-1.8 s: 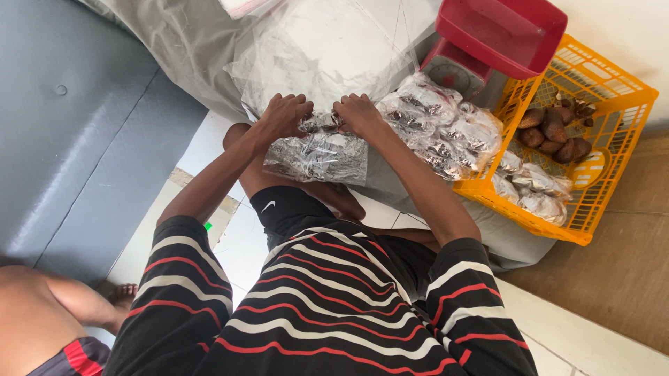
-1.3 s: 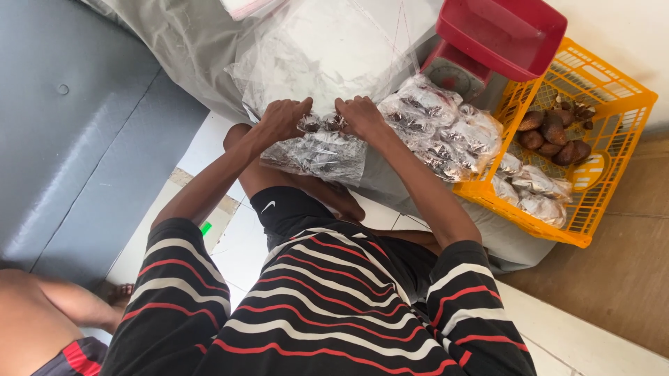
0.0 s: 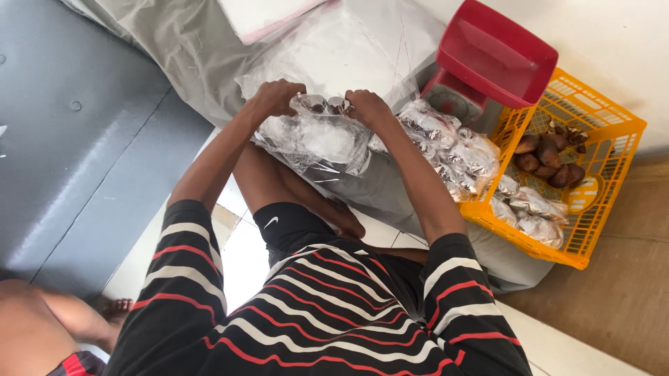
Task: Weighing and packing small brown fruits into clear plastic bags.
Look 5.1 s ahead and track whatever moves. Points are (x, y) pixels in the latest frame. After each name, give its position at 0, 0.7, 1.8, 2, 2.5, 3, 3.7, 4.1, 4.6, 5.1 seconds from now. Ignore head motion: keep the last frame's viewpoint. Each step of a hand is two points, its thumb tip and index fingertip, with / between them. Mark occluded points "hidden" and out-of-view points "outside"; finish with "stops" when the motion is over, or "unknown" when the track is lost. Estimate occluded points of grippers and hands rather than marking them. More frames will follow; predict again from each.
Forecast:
clear plastic packet of brown fruits: (323, 108) (327, 106) (329, 116) (330, 118) (330, 124) (329, 128) (325, 136) (321, 130) (328, 134) (352, 126)
left hand: (293, 114)/(303, 94) (270, 73)/(277, 73) (312, 114)/(322, 100) (312, 122)/(324, 105) (310, 135)/(319, 114) (311, 134)/(322, 110) (307, 147)/(310, 129) (302, 138)/(308, 117) (306, 146)/(313, 118) (324, 133)/(338, 109)
right hand: (346, 115)/(349, 101) (353, 115)/(356, 103) (346, 115)/(352, 110) (345, 122)/(350, 116) (345, 131)/(344, 110) (345, 135)/(345, 116) (345, 140)/(341, 119) (343, 138)/(345, 119) (353, 143)/(352, 120) (356, 149)/(373, 124)

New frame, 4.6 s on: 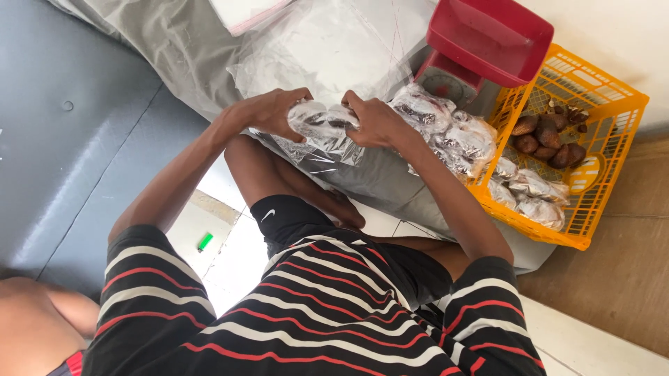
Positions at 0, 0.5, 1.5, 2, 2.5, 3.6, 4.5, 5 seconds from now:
clear plastic packet of brown fruits: (323, 122) (346, 112) (358, 100) (357, 111) (388, 125) (412, 101) (563, 179) (577, 201)
left hand: (301, 135)/(307, 106) (318, 121)/(331, 96) (327, 96)/(323, 66) (346, 94)/(336, 74) (358, 107)/(360, 96) (384, 93)/(361, 82) (540, 174)/(528, 142) (559, 194)/(558, 171)
right hand: (349, 130)/(347, 107) (351, 136)/(368, 109) (359, 117)/(382, 98) (347, 139)/(379, 115) (403, 171)/(437, 100) (421, 112)/(455, 99) (574, 196)/(585, 197) (595, 217)/(597, 219)

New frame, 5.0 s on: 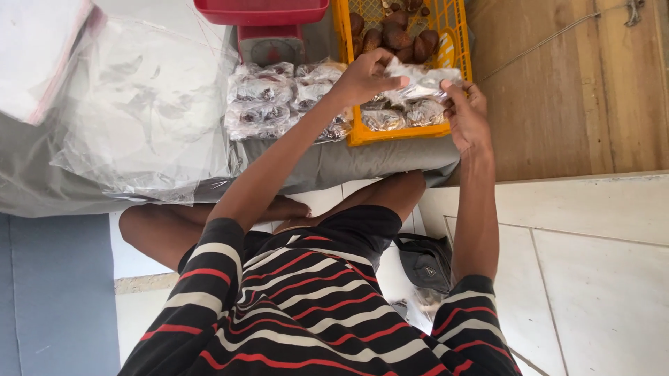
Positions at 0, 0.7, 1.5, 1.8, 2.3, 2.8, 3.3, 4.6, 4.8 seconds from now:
clear plastic packet of brown fruits: (420, 82) (403, 111) (392, 118) (392, 119) (401, 114) (381, 115) stops
brown teardrop-shaped salak fruit: (395, 37) (395, 37) (395, 37) (395, 37) (395, 37) (395, 37) (382, 30) (397, 76) (401, 77)
left hand: (405, 85)/(398, 63) (389, 117)/(373, 104) (361, 125)/(363, 101) (359, 120)/(365, 102) (388, 119)/(390, 115) (378, 110)/(383, 110) (369, 110)/(376, 112) (382, 85)/(384, 80) (402, 90)/(392, 71)
right hand: (446, 85)/(451, 85) (416, 112)/(421, 95) (403, 129)/(411, 116) (404, 122)/(412, 118) (404, 120)/(411, 114) (379, 45)/(392, 23) (377, 48)/(390, 23) (389, 87)/(408, 79) (397, 88)/(410, 83)

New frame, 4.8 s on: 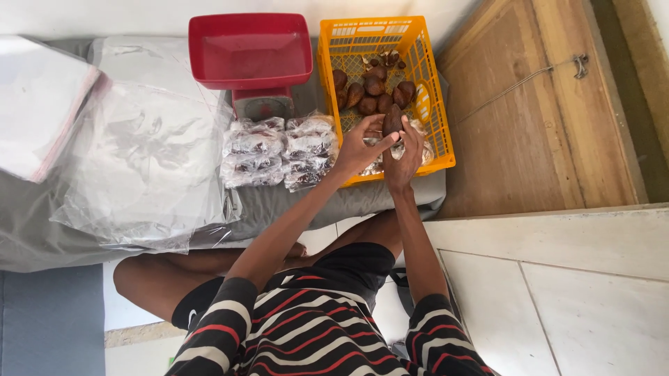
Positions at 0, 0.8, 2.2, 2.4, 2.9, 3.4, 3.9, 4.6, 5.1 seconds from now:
brown teardrop-shaped salak fruit: (393, 123) (388, 115) hidden hidden hidden (231, 68) stops
left hand: (394, 135)/(384, 117) (390, 136)/(384, 113) (222, 63)/(224, 53) (226, 64)/(228, 60) (230, 66)/(227, 61) (340, 102)/(340, 101) (372, 150)/(368, 152) (368, 145)/(364, 149) (369, 144)/(362, 152)
right hand: (390, 133)/(402, 128) (374, 143)/(423, 133) (389, 137)/(405, 123) (389, 137)/(404, 124) (388, 137)/(403, 123) (394, 134)/(404, 122) (380, 127)/(385, 125) (376, 95)/(366, 76) (378, 96)/(370, 78)

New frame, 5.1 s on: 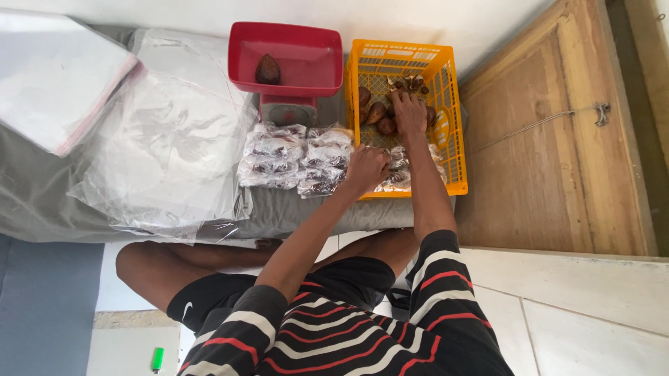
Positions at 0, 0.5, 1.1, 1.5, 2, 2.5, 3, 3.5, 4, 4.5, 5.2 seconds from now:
brown rounded salak fruit: (398, 103) (422, 122) (410, 151) (413, 158) (379, 74) (307, 71) (307, 74) stops
left hand: (391, 162)/(383, 168) (394, 164)/(388, 165) (405, 166)/(401, 140) (417, 170)/(407, 139) (380, 83)/(370, 48) (306, 79)/(286, 61) (313, 75)/(287, 60) (322, 66)/(283, 56) (199, 101)/(185, 89) (219, 154)/(192, 141) (201, 147)/(165, 133)
right hand: (402, 115)/(398, 96) (413, 120)/(426, 114) (426, 148)/(410, 154) (427, 150)/(407, 151) (398, 156)/(398, 152) (401, 161)/(404, 162) (395, 157)/(397, 158) (396, 157)/(398, 158) (397, 159)/(399, 158) (398, 156)/(400, 156) (403, 155)/(404, 155)

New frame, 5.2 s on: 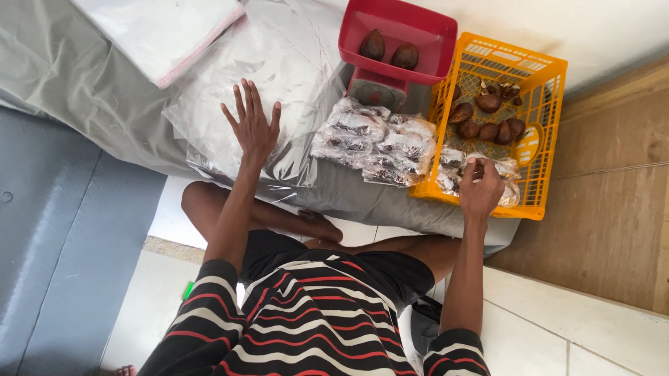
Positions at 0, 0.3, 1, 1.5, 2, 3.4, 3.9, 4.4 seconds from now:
empty clear plastic bag: (251, 104) (249, 98) (227, 94) (233, 123) (255, 104) (264, 109) stops
left hand: (278, 104)/(251, 82) (266, 95)/(240, 64) (218, 123)/(224, 79) (177, 113)/(227, 111) (276, 155)/(261, 114) (211, 159)/(209, 143) (207, 158)/(203, 146) (202, 160)/(196, 149)
right hand: (474, 160)/(475, 160) (475, 157)/(478, 156) (346, 136)/(366, 108) (327, 123)/(321, 103) (318, 132)/(318, 112) (332, 146)/(329, 128) (331, 145)/(331, 132) (328, 145)/(329, 133)

